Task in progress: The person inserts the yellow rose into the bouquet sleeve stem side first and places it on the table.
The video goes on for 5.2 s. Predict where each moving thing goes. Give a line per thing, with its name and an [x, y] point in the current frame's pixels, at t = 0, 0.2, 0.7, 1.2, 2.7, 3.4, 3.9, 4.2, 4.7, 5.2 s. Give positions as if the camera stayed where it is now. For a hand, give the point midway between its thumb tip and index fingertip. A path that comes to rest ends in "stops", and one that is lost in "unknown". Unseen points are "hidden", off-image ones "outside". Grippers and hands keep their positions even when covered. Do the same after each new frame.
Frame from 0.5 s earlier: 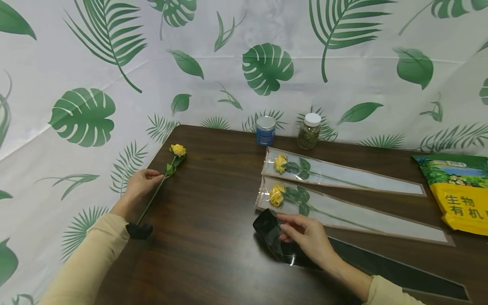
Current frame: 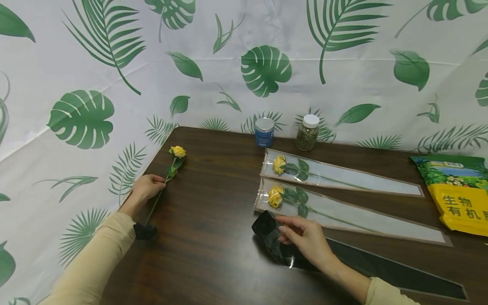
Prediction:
yellow rose: [169, 175] [176, 174] [207, 167] [206, 155] [238, 191] [242, 207] [253, 208] [253, 207] [254, 209] [257, 213]
left hand: [168, 184] [175, 182] [208, 179] [216, 164] [242, 190] [252, 205] [244, 196] [241, 198] [245, 197] [249, 200]
right hand: [280, 224] [279, 224] [279, 224] [278, 223] [273, 212] [273, 210] stops

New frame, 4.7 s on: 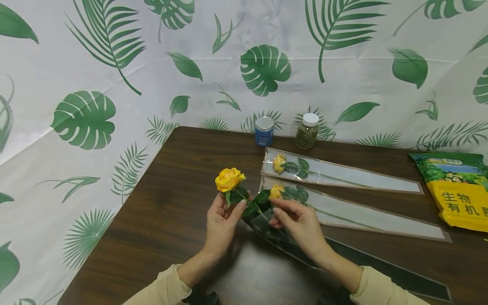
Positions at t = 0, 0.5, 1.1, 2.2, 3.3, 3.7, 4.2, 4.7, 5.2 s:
yellow rose: [255, 207] [258, 211] [262, 217] [269, 222] [273, 232] [278, 234] [288, 236] [289, 237] [295, 239]
black bouquet sleeve: [341, 256] [341, 255] [341, 248] [344, 247] [342, 246] [342, 243] stops
left hand: [245, 196] [249, 199] [250, 200] [252, 203] [262, 220] [261, 221] [260, 235] [260, 237] [265, 241]
right hand: [274, 206] [273, 206] [276, 204] [278, 205] [269, 215] [275, 218] [318, 244] stops

